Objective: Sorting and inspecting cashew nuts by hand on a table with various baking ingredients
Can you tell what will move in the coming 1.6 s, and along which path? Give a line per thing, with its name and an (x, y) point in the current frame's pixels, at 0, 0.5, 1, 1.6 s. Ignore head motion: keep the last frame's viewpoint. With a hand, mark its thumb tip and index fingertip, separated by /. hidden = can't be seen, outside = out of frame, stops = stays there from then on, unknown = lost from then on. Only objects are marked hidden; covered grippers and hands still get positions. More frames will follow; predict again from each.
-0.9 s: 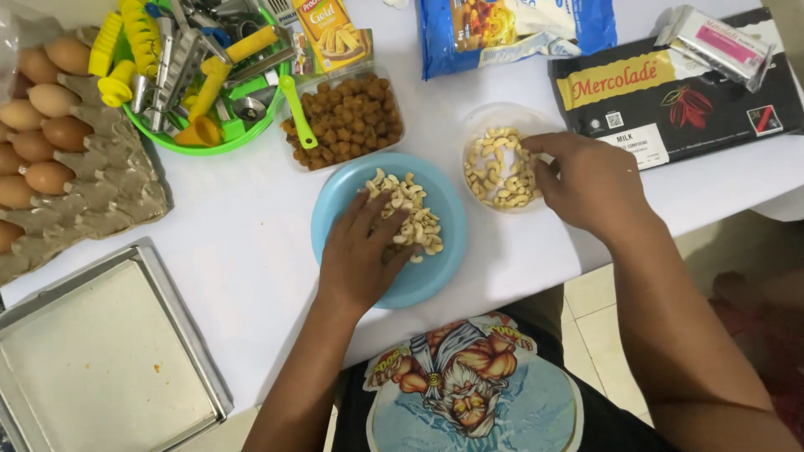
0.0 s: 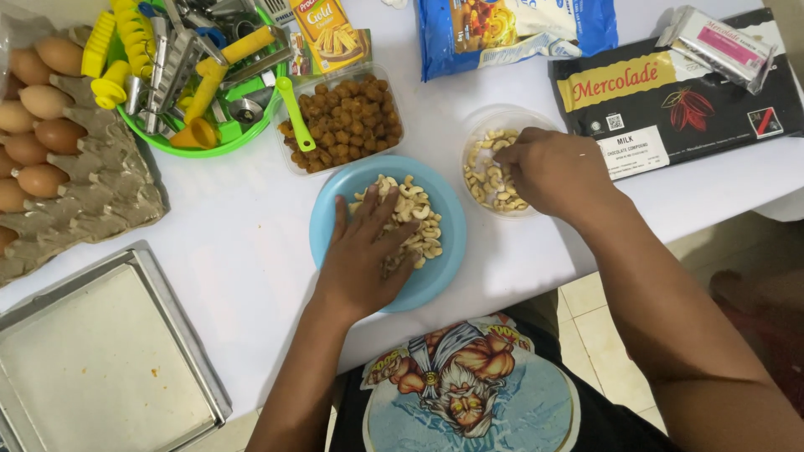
left hand: (411, 252)/(420, 223) (391, 229)/(404, 223) (408, 248)/(409, 232) (408, 241)/(410, 225)
right hand: (514, 166)/(505, 165) (507, 176)/(497, 161) (498, 181)/(498, 167) (489, 186)/(494, 158)

